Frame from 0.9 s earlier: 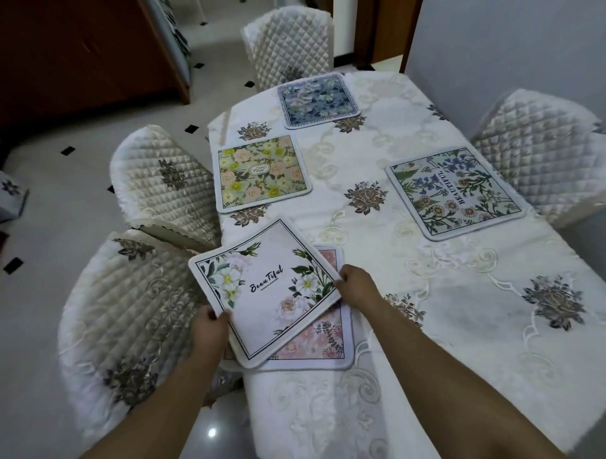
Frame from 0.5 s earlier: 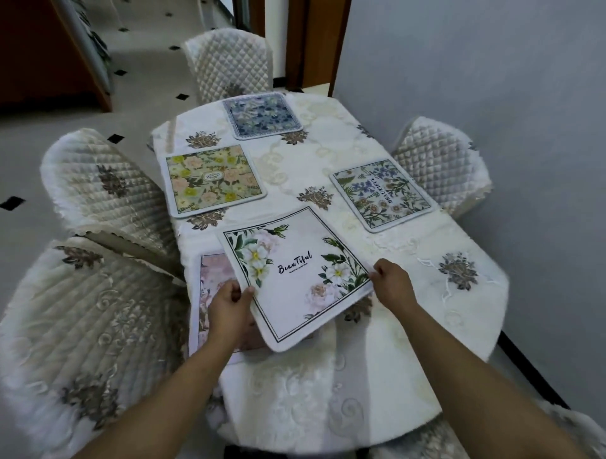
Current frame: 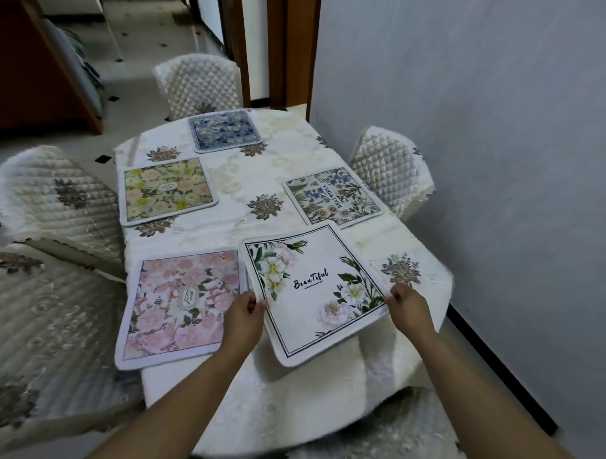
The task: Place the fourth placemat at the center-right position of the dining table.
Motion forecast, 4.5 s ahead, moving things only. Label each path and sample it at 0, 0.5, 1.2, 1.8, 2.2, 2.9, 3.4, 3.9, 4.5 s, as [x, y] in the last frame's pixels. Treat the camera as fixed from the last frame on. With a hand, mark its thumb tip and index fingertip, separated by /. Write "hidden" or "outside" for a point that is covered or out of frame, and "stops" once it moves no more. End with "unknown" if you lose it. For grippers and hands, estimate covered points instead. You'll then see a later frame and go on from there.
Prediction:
white floral placemat with Beautiful script: [312, 287] [340, 310] [334, 334] stops
pink floral placemat: [185, 301] [185, 301] [185, 301] [185, 301] [185, 301] [207, 299] [215, 310] [208, 282] [225, 275]
left hand: [262, 303]/[259, 312] [297, 326]/[301, 333] [287, 356]/[285, 364] [286, 363]/[274, 362] [199, 379]/[183, 379] [73, 356]/[68, 361] [119, 331]/[122, 332] [88, 268]/[80, 273] [131, 231]/[120, 233]
right hand: [390, 298]/[398, 305] [413, 319]/[422, 323] [408, 353]/[420, 358] [411, 348]/[407, 349] [322, 340]/[326, 338] [218, 337]/[222, 338] [237, 316]/[248, 319] [190, 322]/[182, 333] [179, 318]/[169, 329]

